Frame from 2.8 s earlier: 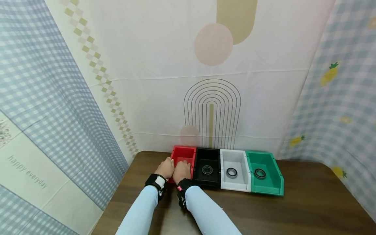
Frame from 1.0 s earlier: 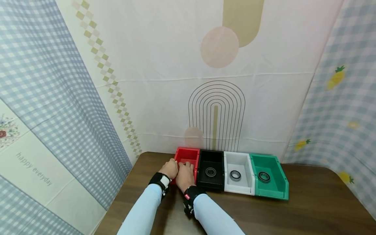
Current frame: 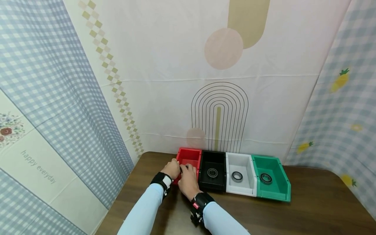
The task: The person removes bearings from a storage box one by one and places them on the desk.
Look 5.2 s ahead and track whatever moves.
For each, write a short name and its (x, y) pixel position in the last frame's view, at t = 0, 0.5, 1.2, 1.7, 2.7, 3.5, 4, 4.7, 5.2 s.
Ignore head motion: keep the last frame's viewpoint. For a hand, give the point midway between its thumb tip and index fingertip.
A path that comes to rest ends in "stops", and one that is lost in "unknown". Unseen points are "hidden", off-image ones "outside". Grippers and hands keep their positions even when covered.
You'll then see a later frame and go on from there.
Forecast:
black and silver ball bearing: (183, 170) (182, 173) (181, 181) (177, 192) (179, 203) stops
right hand: (182, 172) (182, 173) (180, 181) (176, 191) (179, 206) stops

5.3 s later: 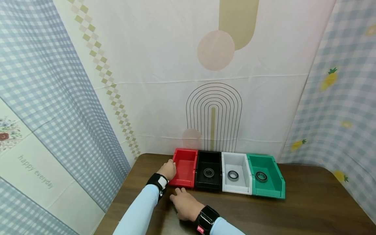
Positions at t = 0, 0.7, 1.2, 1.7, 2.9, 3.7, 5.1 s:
right hand: (177, 207) (176, 207) (176, 208) (176, 208) (177, 207) (177, 207) (181, 198)

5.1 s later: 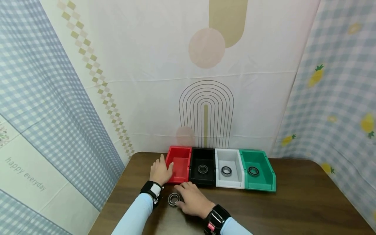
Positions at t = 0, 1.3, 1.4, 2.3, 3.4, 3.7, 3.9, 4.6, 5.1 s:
left hand: (168, 159) (180, 180) (181, 180) (188, 176) (191, 165) (193, 162) stops
right hand: (177, 195) (199, 188) (199, 188) (203, 187) stops

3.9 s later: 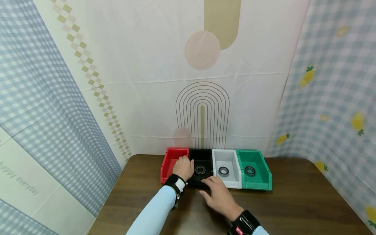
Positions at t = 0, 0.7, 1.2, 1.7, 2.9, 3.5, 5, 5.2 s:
right hand: (202, 186) (203, 187) (202, 187) (203, 187) (198, 170) stops

